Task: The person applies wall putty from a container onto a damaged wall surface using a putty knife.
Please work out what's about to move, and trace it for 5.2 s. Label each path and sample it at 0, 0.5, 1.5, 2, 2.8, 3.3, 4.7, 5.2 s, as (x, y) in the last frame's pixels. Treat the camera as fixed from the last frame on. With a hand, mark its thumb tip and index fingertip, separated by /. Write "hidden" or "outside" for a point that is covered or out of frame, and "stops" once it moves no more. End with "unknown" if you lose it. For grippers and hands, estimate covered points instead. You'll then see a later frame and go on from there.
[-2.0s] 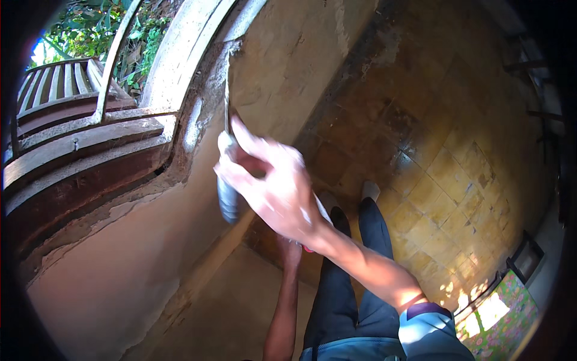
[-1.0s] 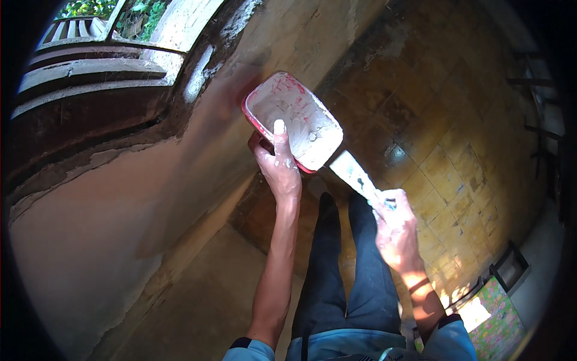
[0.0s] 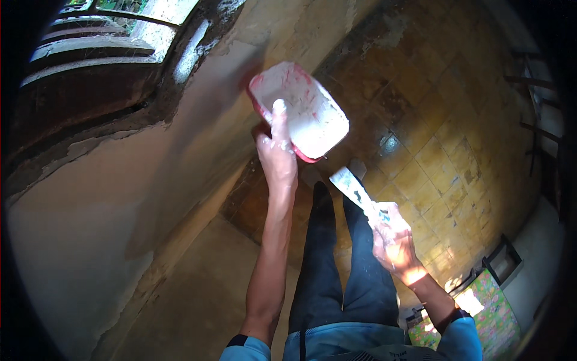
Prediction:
red plastic putty container: (299, 111) (317, 107) (322, 114) (355, 120) (298, 206) (303, 207) (288, 236) (285, 240)
putty knife: (365, 203) (402, 174) (409, 191) (361, 184) (343, 76) (216, 70) (271, 75) (267, 98)
left hand: (286, 107)/(276, 115) (333, 115)/(281, 101) (331, 128)/(284, 105) (373, 153)/(323, 104) (291, 203)/(279, 198) (293, 226)/(279, 212) (279, 239)/(266, 236) (277, 242)/(266, 240)
right hand: (379, 223)/(373, 209) (427, 186)/(409, 167) (422, 219)/(417, 199) (378, 218)/(373, 202) (334, 115)/(350, 78) (183, 106)/(223, 77) (257, 94)/(284, 60) (259, 112)/(281, 79)

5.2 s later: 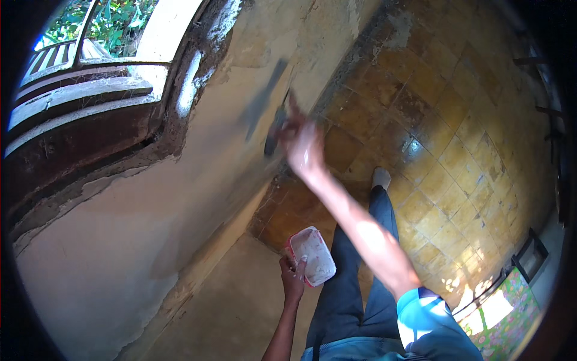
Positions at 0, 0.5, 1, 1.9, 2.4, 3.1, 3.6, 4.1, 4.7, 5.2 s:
red plastic putty container: (311, 256) (313, 259) (317, 259) (301, 274) (299, 275) (285, 282) (281, 288) (302, 303) (305, 302) (201, 350)
putty knife: (280, 117) (264, 172) (270, 174) (269, 129) (276, 120) (262, 155) (260, 163) (261, 205) (260, 249) outside
left hand: (303, 259)/(292, 257) (303, 261)/(293, 259) (307, 262)/(298, 260) (290, 277)/(286, 276) (287, 278)/(285, 277) (274, 288)/(277, 282) (267, 296)/(273, 287) (290, 311)/(294, 301) (295, 312)/(299, 302) outside/(187, 341)
right hand: (274, 132)/(293, 95) (262, 180)/(270, 144) (273, 180)/(272, 154) (265, 142)/(274, 119) (277, 132)/(282, 112) (259, 171)/(264, 148) (259, 172)/(270, 151) (264, 222)/(265, 193) (263, 261)/(261, 245) outside

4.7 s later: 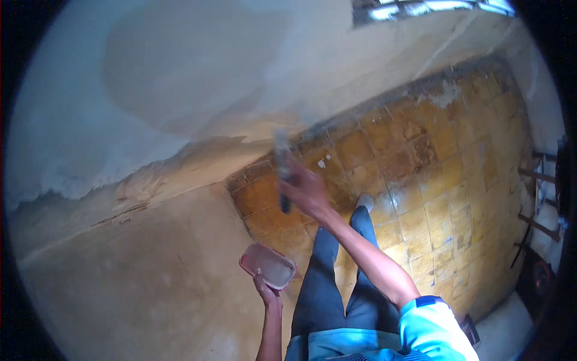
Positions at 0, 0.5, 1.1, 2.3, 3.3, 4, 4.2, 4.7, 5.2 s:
red plastic putty container: (268, 266) (177, 237) (86, 352) (173, 262) hidden hidden hidden hidden (232, 244)
putty knife: (283, 170) outside hidden (456, 255) (377, 44) (394, 68) (379, 63) (382, 69) (384, 70)
left hand: (256, 271)/(259, 266) (169, 267)/(147, 225) outside/(66, 308) (150, 275)/(164, 232) unknown
right hand: (281, 183)/(284, 167) outside unknown

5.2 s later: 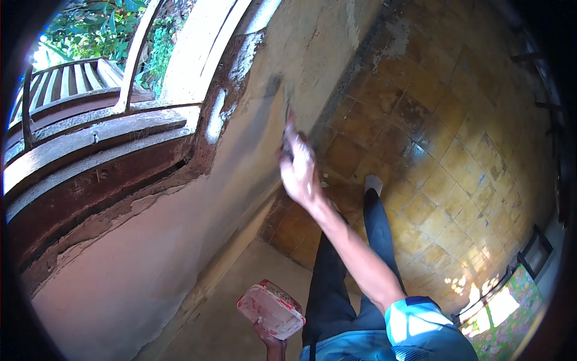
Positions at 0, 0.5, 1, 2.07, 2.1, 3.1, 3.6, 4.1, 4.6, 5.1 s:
red plastic putty container: (270, 310) (288, 258) (318, 155) (311, 151) (305, 153) (308, 227) (304, 162) (306, 153) (306, 157) (322, 239)
putty knife: (288, 134) (328, 181) (367, 210) (396, 202) (392, 200) (264, 146) (353, 209) (361, 198) (365, 196) (304, 136)
right hand: (286, 153)/(292, 113) (342, 194)/(320, 178) (385, 238)/(374, 223) (405, 208)/(384, 203) (411, 203)/(388, 197) (266, 154)/(269, 150) (367, 237)/(358, 221) (372, 219)/(367, 212) (370, 213)/(367, 207) (298, 138)/(313, 109)

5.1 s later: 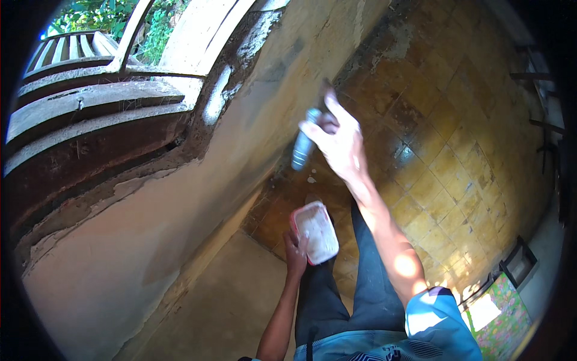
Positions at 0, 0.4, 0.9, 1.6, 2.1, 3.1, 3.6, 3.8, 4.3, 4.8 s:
red plastic putty container: (315, 233) (325, 254) (321, 252) (324, 258) (327, 253) (326, 255) (327, 256) (334, 254) (328, 257) (329, 257)
putty knife: (311, 125) (274, 143) (288, 128) (271, 152) (273, 115) (301, 115) (289, 125) (282, 127) (276, 143) (291, 129)
left hand: (304, 235)/(297, 230) (318, 253)/(308, 246) (314, 254)/(301, 244) (318, 255)/(304, 244) (320, 255)/(306, 245) (320, 258)/(305, 247) (320, 259)/(305, 248) (327, 257)/(312, 245) (321, 259)/(306, 248) (322, 261)/(307, 250)
right hand: (305, 126)/(323, 98) (274, 148)/(286, 107) (286, 134)/(298, 96) (272, 157)/(282, 116) (275, 138)/(286, 100) (303, 124)/(313, 83) (291, 134)/(302, 93) (283, 142)/(280, 115) (277, 154)/(280, 113) (293, 134)/(295, 106)

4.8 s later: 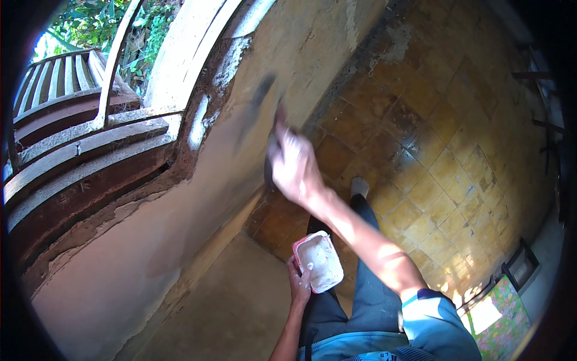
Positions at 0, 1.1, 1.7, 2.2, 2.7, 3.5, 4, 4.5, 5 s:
red plastic putty container: (318, 262) (323, 264) (322, 266) (322, 269) (314, 269) (222, 338) outside (321, 347) (266, 246)
putty knife: (273, 144) (271, 125) (278, 155) (264, 173) (282, 185) outside outside outside (420, 237)
left hand: (311, 265)/(297, 254) (315, 266)/(302, 257) (315, 268)/(301, 259) (314, 271)/(301, 262) (303, 274)/(297, 267) outside/(187, 297) outside (376, 335)/(234, 341) (242, 256)/(247, 240)
right hand: (276, 149)/(277, 122) (271, 135)/(281, 103) (282, 166)/(280, 138) (267, 186)/(267, 157) (283, 191)/(278, 165) outside outside outside (439, 249)/(406, 222)

